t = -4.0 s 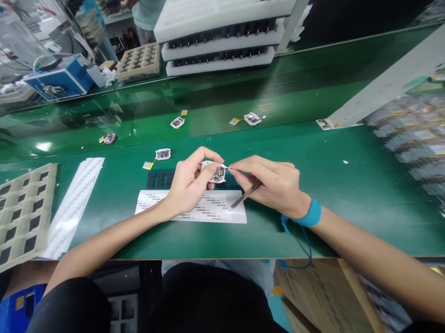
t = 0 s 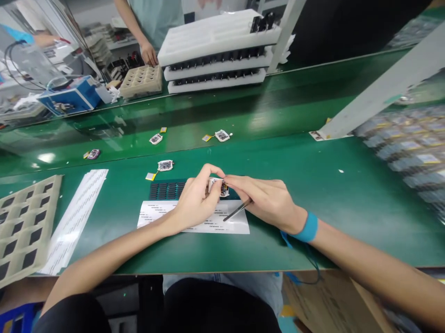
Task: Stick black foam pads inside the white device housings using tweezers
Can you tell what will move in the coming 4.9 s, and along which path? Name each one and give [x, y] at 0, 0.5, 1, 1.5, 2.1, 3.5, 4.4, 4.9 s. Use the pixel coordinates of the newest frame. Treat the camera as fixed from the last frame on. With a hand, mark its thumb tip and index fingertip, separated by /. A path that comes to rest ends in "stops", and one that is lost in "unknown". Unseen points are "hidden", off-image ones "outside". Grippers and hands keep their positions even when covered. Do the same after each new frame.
metal tweezers: [237, 210] [235, 213] [248, 179] [238, 174] [246, 178] [264, 170] stops
white device housing with battery: [218, 188] [220, 190] [222, 192] [222, 193] [220, 215] [233, 201] stops
left hand: [220, 182]/[223, 179] [223, 184]/[221, 186] [224, 188]/[223, 186] [226, 186]/[222, 184] [226, 216]/[222, 224] [239, 216]/[246, 202] [240, 214]/[248, 200] [239, 211]/[245, 206]
right hand: [235, 185]/[222, 182] [239, 186]/[222, 180] [226, 182]/[225, 191] [225, 181]/[224, 192] [235, 169]/[236, 196] [247, 172]/[247, 187] stops

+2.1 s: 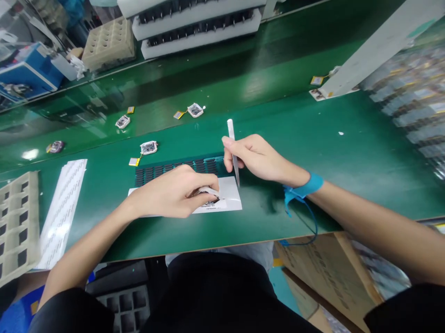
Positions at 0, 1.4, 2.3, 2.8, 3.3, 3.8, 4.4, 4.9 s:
metal tweezers: [234, 153] [251, 139] [251, 136] [251, 138] [232, 143] [234, 145] [235, 145] [237, 154]
white device housing with battery: [208, 195] [221, 180] [220, 179] [220, 181] [196, 157] [204, 169] [203, 168] [208, 169]
left hand: [214, 195]/[212, 205] [227, 195]/[235, 179] [228, 192]/[236, 176] [227, 189]/[234, 183] [201, 156]/[202, 157] [205, 167]/[212, 172] [205, 166]/[208, 171] [207, 168]/[212, 173]
right hand: [219, 143]/[225, 174] [232, 144]/[234, 162] [232, 141]/[234, 158] [230, 144]/[233, 161] [216, 148]/[223, 162] [217, 156]/[219, 166] [222, 155]/[224, 164] [224, 157]/[210, 154]

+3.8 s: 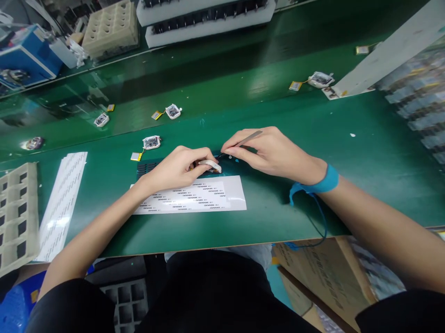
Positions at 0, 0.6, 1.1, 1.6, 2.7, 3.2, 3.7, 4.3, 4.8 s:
metal tweezers: [243, 142] [244, 142] [246, 151] [263, 127] [264, 165] [252, 173] [242, 180] [245, 185] [245, 178]
white device housing with battery: [209, 166] [208, 164] [211, 166] [150, 130] [191, 137] [196, 137] [189, 140] [195, 144] [196, 139]
left hand: [210, 164]/[217, 170] [211, 163]/[213, 168] [213, 165]/[217, 170] [180, 125]/[186, 124] [194, 138]/[196, 139] [200, 139]/[197, 143] [200, 141]/[185, 153] [205, 145]/[191, 157] [210, 138]/[195, 149]
right hand: [224, 153]/[225, 163] [229, 152]/[230, 162] [231, 154]/[217, 150] [238, 125]/[235, 127] [238, 152]/[227, 147] [231, 164]/[213, 165] [223, 169]/[210, 168] [225, 175]/[213, 174] [225, 169]/[210, 166]

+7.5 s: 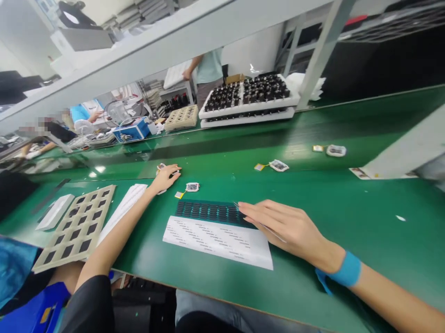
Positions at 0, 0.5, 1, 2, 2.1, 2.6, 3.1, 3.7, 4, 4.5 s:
metal tweezers: [261, 225] [260, 221] hidden hidden hidden [269, 247] [267, 246] [270, 240] [275, 237] [275, 220]
white device housing with battery: hidden [163, 179] [163, 194] stops
white device housing with battery: [279, 166] [279, 166] [279, 166] [247, 218] [256, 219] [243, 213] [240, 215] [234, 217] stops
left hand: [176, 173]/[176, 168] [170, 180]/[170, 180] [234, 178]/[236, 178] [248, 216]/[247, 213] [251, 215]/[251, 215] [245, 214]/[257, 213] [241, 218]/[254, 209] [240, 220]/[245, 222] [246, 221]/[242, 218] [242, 216]/[242, 215]
right hand: [247, 216]/[237, 211] [248, 213]/[239, 208] [245, 219]/[237, 213] [238, 215]/[233, 207] [241, 224]/[238, 213] [249, 220]/[251, 214] [248, 218]/[247, 218] [247, 218]/[246, 219] [246, 215]/[247, 215] [260, 201]/[249, 197]

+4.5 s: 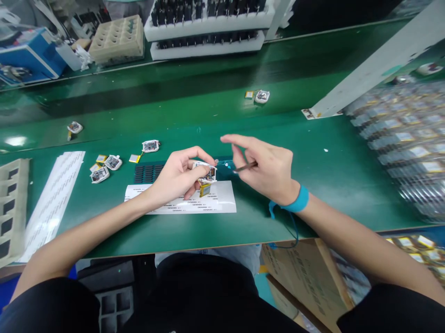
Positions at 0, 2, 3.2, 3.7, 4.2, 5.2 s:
metal tweezers: [245, 167] [252, 157] [236, 165] [246, 141] [237, 159] [221, 167]
white device housing with battery: [204, 172] [208, 198] hidden hidden [201, 186] [201, 201]
left hand: [212, 170]/[212, 169] [196, 199]/[204, 197] unknown
right hand: [230, 149]/[219, 147] [228, 146]/[225, 167] [234, 205]/[231, 194] [233, 179]/[223, 162] [217, 151]/[216, 165] [206, 175]/[211, 185]

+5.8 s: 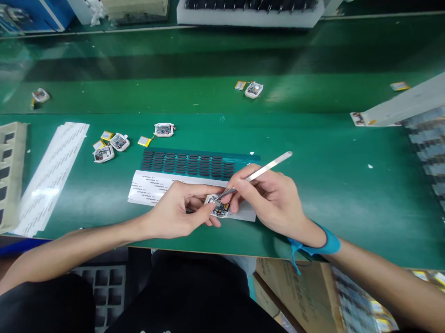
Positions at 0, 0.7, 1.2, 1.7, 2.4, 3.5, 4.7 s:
metal tweezers: [254, 176] [258, 157] [275, 152] [299, 147] [293, 198] [262, 218] [259, 209]
white device housing with battery: [218, 206] [226, 172] [233, 178] [217, 139] [216, 155] [213, 155] [211, 154]
left hand: [222, 208]/[235, 200] [225, 172]/[226, 169] [226, 178]/[232, 179] [209, 143]/[208, 140] [220, 148]/[219, 156] [228, 159]/[202, 165] [224, 155]/[200, 166]
right hand: [231, 183]/[229, 192] [244, 161]/[235, 167] [241, 173]/[233, 174] [267, 143]/[261, 144] [255, 174]/[240, 170] [231, 192]/[222, 188] [234, 189]/[221, 176]

